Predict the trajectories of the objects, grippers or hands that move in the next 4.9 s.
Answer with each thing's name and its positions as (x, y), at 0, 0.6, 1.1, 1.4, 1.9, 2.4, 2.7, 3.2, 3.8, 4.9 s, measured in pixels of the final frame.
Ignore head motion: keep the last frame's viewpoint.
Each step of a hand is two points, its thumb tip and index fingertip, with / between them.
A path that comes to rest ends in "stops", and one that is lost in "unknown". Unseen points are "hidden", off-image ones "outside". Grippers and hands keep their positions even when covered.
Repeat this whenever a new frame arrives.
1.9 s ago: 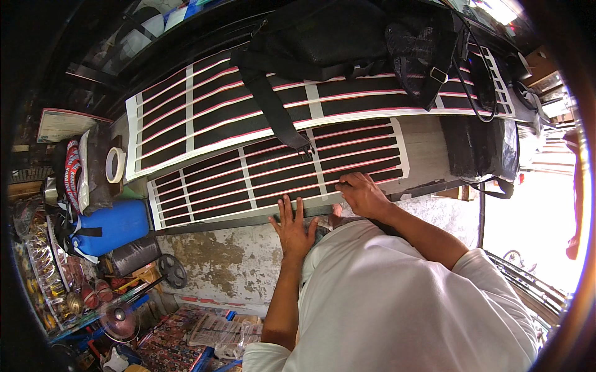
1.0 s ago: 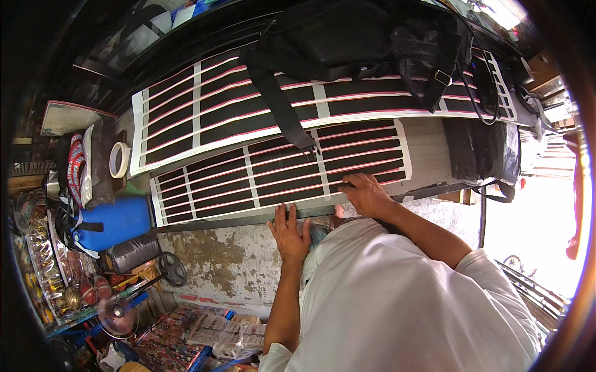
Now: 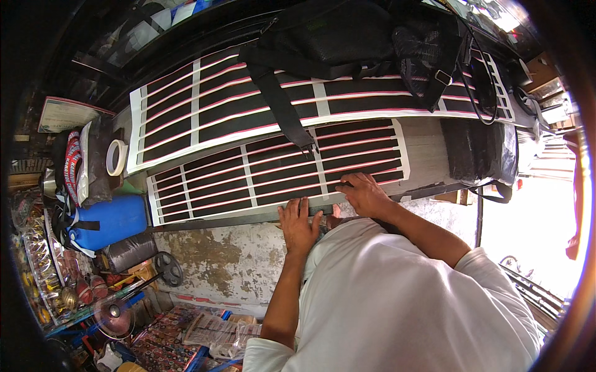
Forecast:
left hand: (321, 213)/(305, 198) (332, 213)/(316, 196) (333, 213)/(318, 196) (332, 212)/(318, 196) (333, 212)/(319, 196) (333, 212)/(319, 196) (333, 212)/(319, 196) (333, 212)/(320, 195) (332, 212)/(320, 195) (322, 196)/(320, 189)
right hand: (349, 199)/(339, 189) (349, 199)/(339, 189) (349, 199)/(339, 190) (348, 199)/(339, 193) (343, 206)/(332, 192) stops

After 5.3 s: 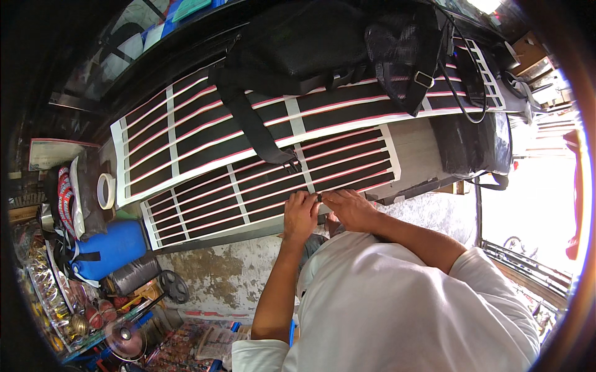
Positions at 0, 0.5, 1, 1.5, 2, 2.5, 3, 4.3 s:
left hand: (319, 205)/(316, 196) (314, 206)/(311, 197) (312, 205)/(310, 196) (258, 224)/(247, 213) (280, 217)/(266, 204) (309, 211)/(297, 195) (310, 208)/(302, 194) (309, 208)/(303, 194)
right hand: (339, 217)/(325, 197) (339, 218)/(324, 198) (339, 215)/(325, 198) (389, 171)/(395, 162) (378, 167)/(391, 159) (380, 167)/(389, 158) (381, 169)/(384, 165) (319, 184)/(325, 180)

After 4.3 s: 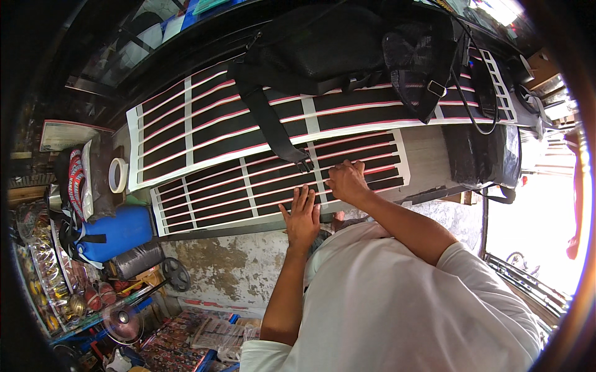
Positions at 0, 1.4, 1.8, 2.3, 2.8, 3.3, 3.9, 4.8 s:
left hand: (317, 206)/(312, 192) (315, 194)/(314, 187) (315, 192)/(314, 186) (316, 193)/(315, 186) (307, 194)/(305, 186) (268, 212)/(259, 201) (284, 200)/(284, 191) (306, 194)/(300, 188)
right hand: (329, 183)/(334, 180) (335, 189)/(331, 181) (338, 192)/(327, 183) (337, 191)/(327, 184) (339, 191)/(331, 181) stops

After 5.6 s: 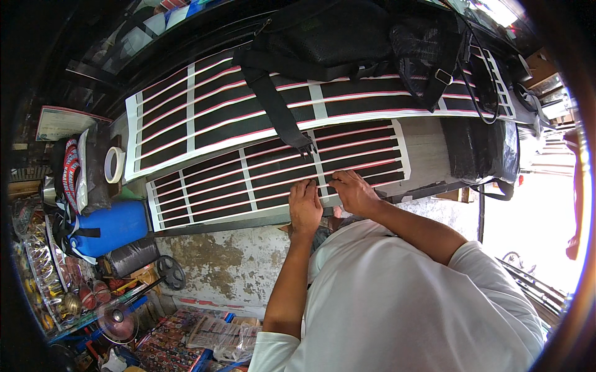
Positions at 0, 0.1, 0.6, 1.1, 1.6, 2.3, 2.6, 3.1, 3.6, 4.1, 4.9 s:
left hand: (316, 191)/(315, 181) (316, 192)/(316, 181) (312, 186)/(312, 177) (316, 185)/(315, 179) (322, 185)/(321, 178) (324, 188)/(322, 173) (326, 188)/(325, 175) (324, 183)/(323, 179) (258, 205)/(248, 194) (260, 202)/(248, 191) (284, 193)/(269, 181)
right hand: (342, 191)/(332, 184) (341, 192)/(333, 183) (339, 196)/(330, 180) (341, 196)/(331, 182) (342, 197)/(331, 181) (345, 199)/(334, 187) (345, 201)/(337, 189) (346, 203)/(339, 191) (367, 188)/(359, 176) (384, 181)/(380, 167) (393, 171)/(391, 159)

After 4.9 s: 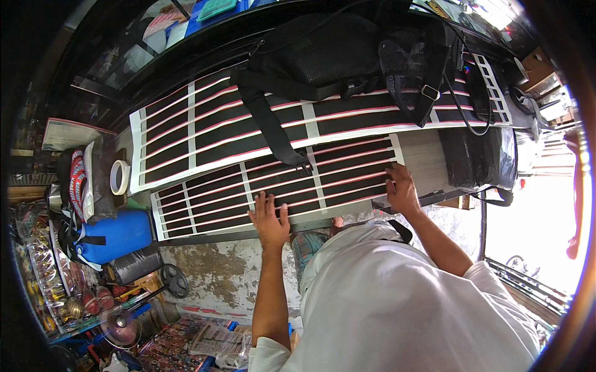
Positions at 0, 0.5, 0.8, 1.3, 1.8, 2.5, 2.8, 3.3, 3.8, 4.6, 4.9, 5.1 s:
left hand: (284, 206)/(269, 194) (299, 211)/(275, 191) (315, 209)/(293, 187) (329, 206)/(311, 184) (325, 204)/(311, 184) (304, 187)/(301, 177) (310, 185)/(308, 181) (311, 186)/(310, 183) (310, 187)/(310, 182) (289, 205)/(278, 190) (315, 201)/(303, 185) (321, 200)/(311, 184)
right hand: (390, 182)/(388, 170) (393, 183)/(391, 171) (395, 181)/(393, 169) (396, 173)/(400, 166) (392, 164)/(398, 165) (356, 177)/(353, 171) (328, 179)/(323, 175) (328, 180)/(323, 176) stops

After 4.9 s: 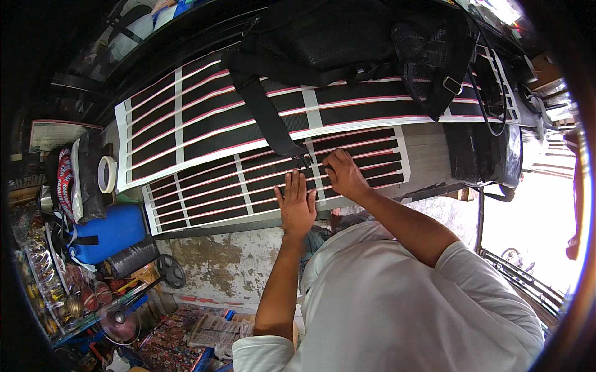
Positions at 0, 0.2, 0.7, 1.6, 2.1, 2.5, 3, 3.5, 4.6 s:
left hand: (313, 191)/(301, 174) (319, 190)/(309, 173) (310, 179)/(308, 172) (312, 177)/(313, 165) (308, 174)/(310, 165) (311, 174)/(313, 163) (317, 177)/(313, 162) (318, 177)/(315, 162) (252, 194)/(237, 180)
right hand: (330, 171)/(326, 162) (330, 173)/(326, 164) (331, 174)/(325, 165) (331, 173)/(324, 165) (330, 174)/(323, 165) (332, 172)/(323, 163) (332, 172)/(325, 163) (333, 172)/(325, 155) (394, 146)/(401, 142)

